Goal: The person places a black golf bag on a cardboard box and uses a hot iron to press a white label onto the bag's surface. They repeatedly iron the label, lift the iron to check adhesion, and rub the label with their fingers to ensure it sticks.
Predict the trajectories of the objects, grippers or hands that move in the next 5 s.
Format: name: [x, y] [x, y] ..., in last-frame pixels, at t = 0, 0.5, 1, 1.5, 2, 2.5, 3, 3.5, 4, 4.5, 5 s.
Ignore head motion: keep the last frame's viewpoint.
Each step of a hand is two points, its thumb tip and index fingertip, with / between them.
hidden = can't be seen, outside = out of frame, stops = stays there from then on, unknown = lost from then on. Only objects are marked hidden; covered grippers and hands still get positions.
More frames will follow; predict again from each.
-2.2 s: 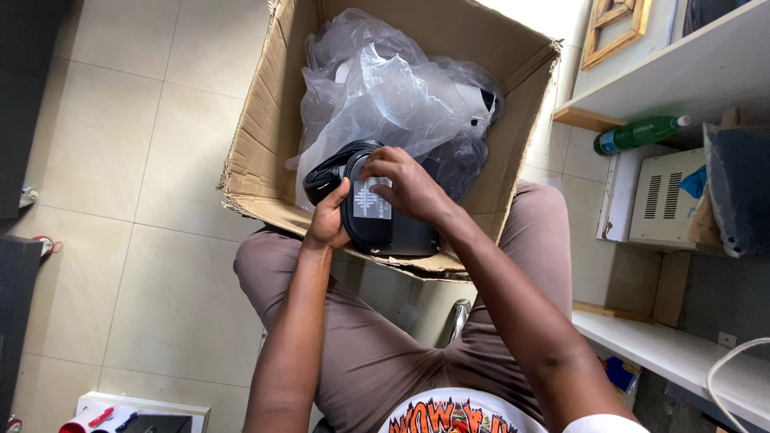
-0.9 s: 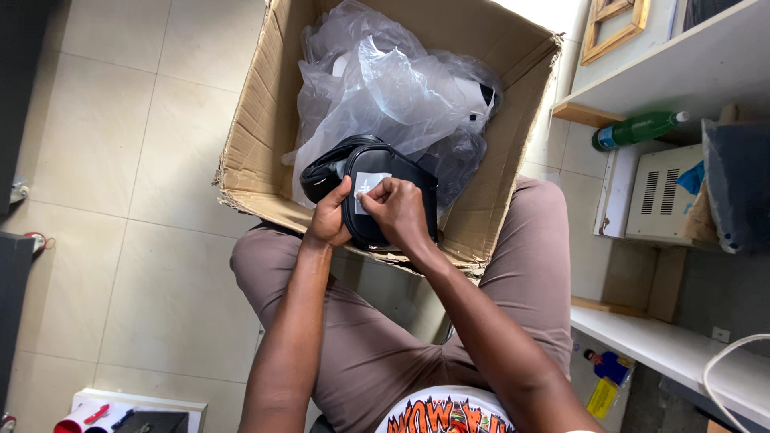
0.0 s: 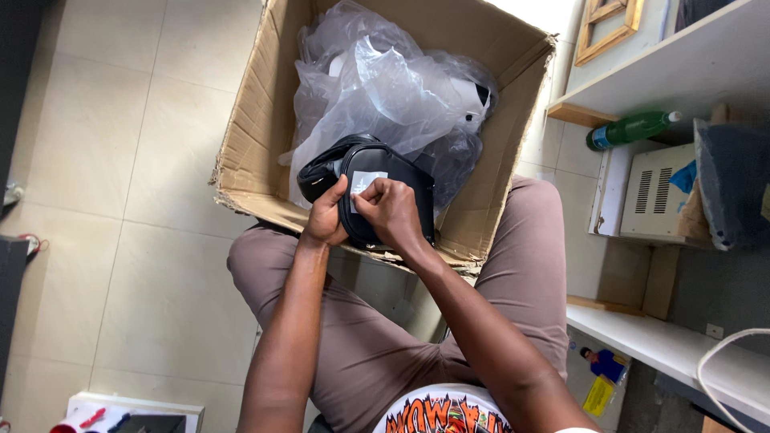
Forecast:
black leather bag: [366, 188] [365, 190] [365, 192] [364, 192] [381, 199] [387, 207] [387, 212] [364, 199] [361, 187] stops
corded clothes iron: hidden hidden hidden hidden hidden outside [690, 350] [416, 234] [418, 218] [417, 215] [427, 209]
left hand: [345, 161]/[372, 184] [344, 174]/[372, 176] [344, 176]/[370, 173] [344, 174]/[370, 170] [335, 173]/[360, 168] [330, 173]/[354, 159] [360, 196]/[363, 178] [348, 185]/[355, 193] [349, 192]/[357, 206] [349, 205]/[360, 213] [361, 203]/[372, 205]
right hand: [356, 197]/[362, 200] [371, 203]/[373, 186] [370, 195]/[363, 174] [375, 195]/[380, 163] outside outside outside [423, 248]/[447, 236] [421, 228]/[436, 216] [420, 230]/[435, 217] [435, 239]/[443, 221]

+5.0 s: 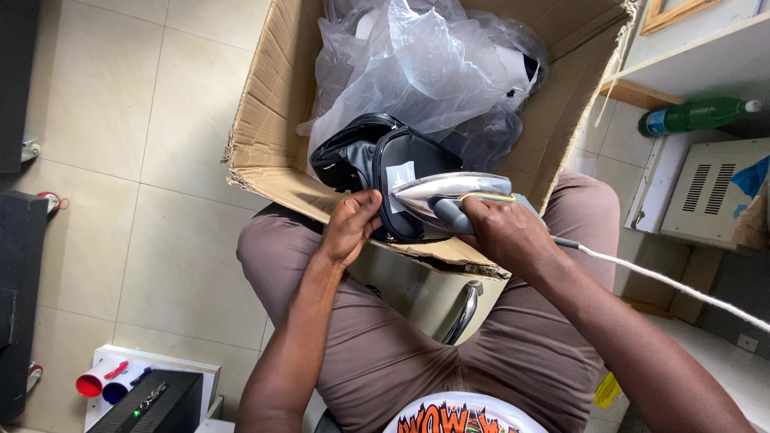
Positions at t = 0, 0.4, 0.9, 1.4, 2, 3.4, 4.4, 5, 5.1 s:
black leather bag: [385, 171] [389, 170] [389, 173] [389, 175] [397, 182] [391, 191] [381, 187] stops
corded clothes iron: [455, 202] [454, 202] [464, 197] [481, 201] outside hidden hidden hidden hidden
white label transfer sheet: [401, 183] [402, 183] [396, 183] [382, 177] [362, 156] [359, 160] [364, 172] stops
left hand: [381, 192]/[394, 194] [398, 218]/[397, 198] [382, 213]/[384, 191] [369, 201]/[367, 180] [347, 178]/[341, 158] [339, 181]/[338, 152] [348, 180]/[345, 157] [345, 182]/[340, 153] [345, 183]/[340, 152]
right hand: [461, 237]/[472, 218] [464, 237]/[473, 217] [468, 224]/[485, 207] [493, 226]/[516, 215] outside outside [371, 193]/[375, 192] [382, 187]/[380, 186] [382, 187]/[380, 185]

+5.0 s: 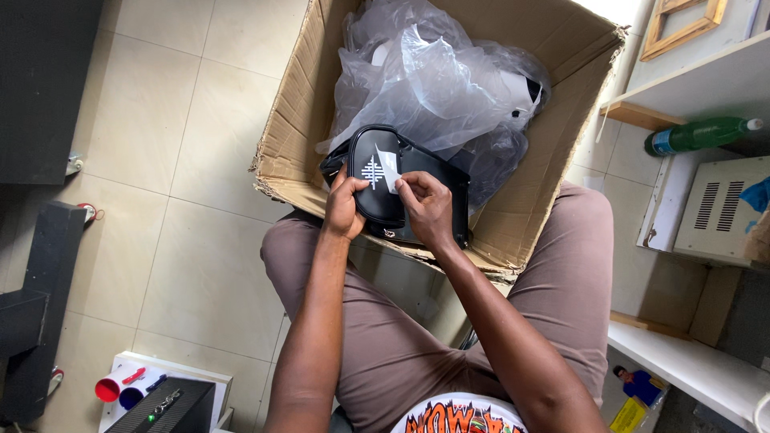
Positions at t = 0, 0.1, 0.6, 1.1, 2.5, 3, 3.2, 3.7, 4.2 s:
black leather bag: [397, 183] [397, 183] [396, 184] [398, 184] [406, 186] [410, 186] [406, 185] [410, 183] [413, 185]
left hand: [365, 181]/[361, 154] [365, 181]/[361, 154] [365, 182]/[361, 153] [364, 189]/[364, 161] [361, 206]/[362, 178] [361, 206]/[363, 173] stops
right hand: [400, 182]/[398, 182] [400, 181]/[398, 181] [404, 180]/[402, 180] [399, 188]/[407, 182] [385, 167]/[392, 167] [389, 166]/[393, 165] [388, 170]/[392, 167] stops

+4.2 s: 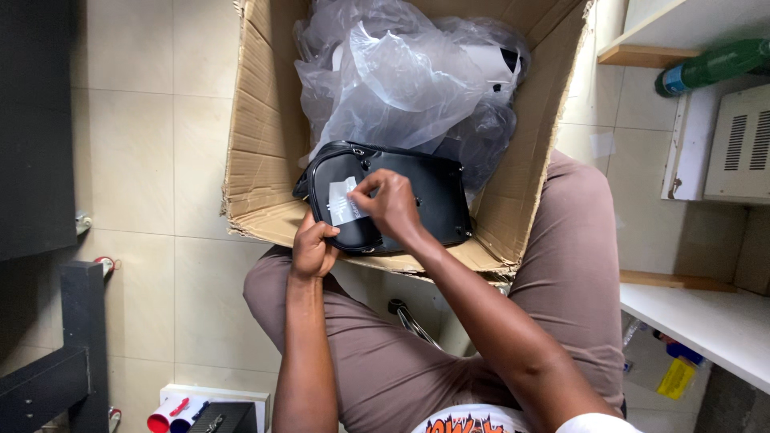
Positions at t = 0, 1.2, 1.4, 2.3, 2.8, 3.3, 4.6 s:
right hand: [352, 195]/[355, 195] [354, 200]/[357, 199] [356, 203]/[359, 201] [360, 208]/[362, 207] [361, 210]/[362, 208] [359, 205]/[362, 202] [353, 190]/[356, 187]

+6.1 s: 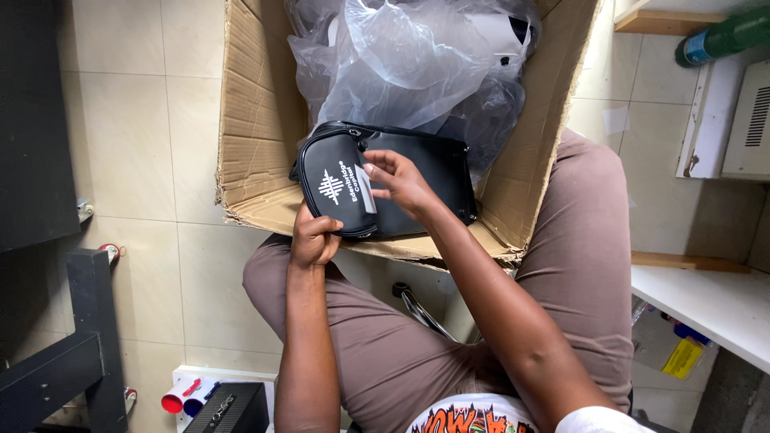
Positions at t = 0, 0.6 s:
white label transfer sheet: [365, 189] [394, 190]
right hand: [365, 165]/[365, 153] [394, 181]/[393, 167]

